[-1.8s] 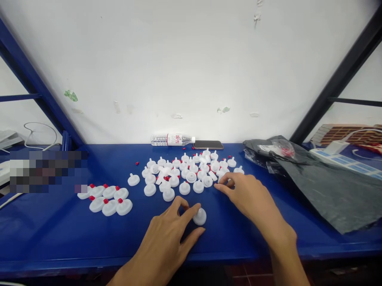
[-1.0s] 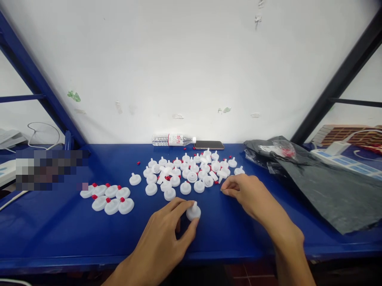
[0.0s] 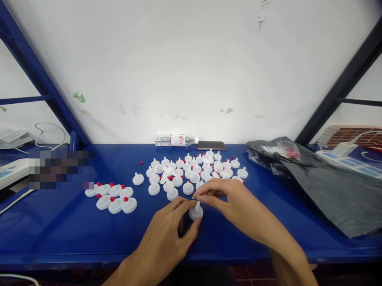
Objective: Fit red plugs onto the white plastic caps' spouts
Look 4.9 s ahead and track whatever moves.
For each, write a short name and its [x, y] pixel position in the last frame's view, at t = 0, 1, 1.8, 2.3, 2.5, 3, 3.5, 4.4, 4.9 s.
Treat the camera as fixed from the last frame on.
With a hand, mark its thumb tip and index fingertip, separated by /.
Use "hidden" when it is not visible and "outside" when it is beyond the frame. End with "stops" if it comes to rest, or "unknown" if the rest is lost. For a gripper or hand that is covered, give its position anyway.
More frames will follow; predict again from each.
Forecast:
white plastic spout cap: [196, 211] [186, 214] [111, 199] stops
white plastic spout cap: [236, 180] [236, 180] [236, 181] [217, 207] [211, 209] [211, 209] [206, 214] [200, 215] [200, 216]
small red plug: [214, 196] [187, 209] [131, 197] [104, 192] stops
small red plug: hidden hidden [234, 190] hidden hidden hidden hidden [209, 190] hidden
left hand: [198, 218]/[203, 210] [180, 208]/[187, 212] [106, 188]/[110, 195] [109, 187]/[114, 183] [124, 185]/[124, 181] [210, 244]/[222, 216] [204, 238]/[218, 221] [197, 225]/[208, 223] [191, 228]/[210, 218]
right hand: [199, 197]/[194, 202] [201, 205]/[197, 198] [239, 176]/[234, 179] [216, 202]/[216, 207] [209, 201]/[210, 205] [234, 185]/[233, 190] [237, 191]/[235, 196] [213, 192]/[205, 195] [202, 204]/[198, 208]

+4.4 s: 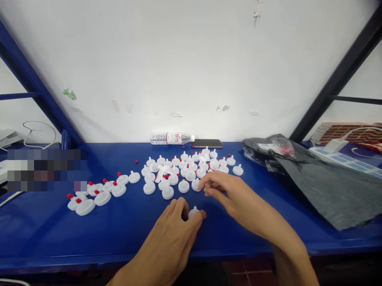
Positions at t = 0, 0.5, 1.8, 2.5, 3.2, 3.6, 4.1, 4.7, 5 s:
white plastic spout cap: [195, 214] [195, 214] [184, 220] [123, 203] [117, 199] stops
white plastic spout cap: [238, 170] [238, 170] [238, 170] [238, 170] [235, 170] [241, 173] [190, 241] [187, 220] [187, 210]
small red plug: [204, 188] hidden [185, 210] hidden hidden [113, 194] stops
left hand: [192, 224]/[203, 221] [187, 226]/[205, 216] [178, 211]/[189, 211] [121, 193]/[121, 203] [115, 186]/[113, 187] [119, 179]/[116, 179] [200, 239]/[198, 206] [195, 228]/[193, 206] [191, 215]/[196, 202]
right hand: [208, 190]/[200, 194] [197, 202]/[192, 206] [186, 214]/[172, 189] [247, 167]/[245, 167] [240, 172]/[238, 167] [243, 168]/[244, 170] [218, 187]/[218, 190] [221, 183]/[222, 189] [219, 187]/[222, 190]

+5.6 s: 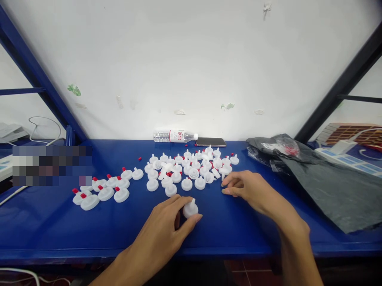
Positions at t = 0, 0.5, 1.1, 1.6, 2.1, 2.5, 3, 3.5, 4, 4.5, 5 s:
white plastic spout cap: [190, 209] [191, 211] [191, 211] [190, 213] [192, 217] [189, 218] [138, 201] [103, 189] stops
white plastic spout cap: [137, 174] [137, 174] [137, 174] [137, 174] [137, 174] [137, 174] [137, 174] [137, 174] [138, 178] [180, 202] [214, 186]
small red plug: hidden [229, 191] [212, 179] [192, 202] [192, 210] [189, 210] hidden hidden hidden [98, 183] [98, 183]
left hand: [200, 212]/[197, 204] [199, 213]/[197, 205] [199, 215]/[198, 207] [199, 215]/[196, 217] [199, 229]/[199, 208] [184, 211]/[191, 211] [115, 188]/[114, 195] [105, 177]/[103, 177] [135, 173]/[138, 175] [167, 198]/[167, 198] [145, 155]/[142, 151]
right hand: [224, 190]/[223, 189] [223, 185]/[226, 192] [212, 182]/[207, 182] [191, 204]/[189, 208] [191, 215]/[192, 218] [188, 218]/[182, 210] [214, 188]/[209, 183] [218, 183]/[215, 182] [218, 180]/[214, 180] [166, 216]/[168, 199] [201, 193]/[200, 183]

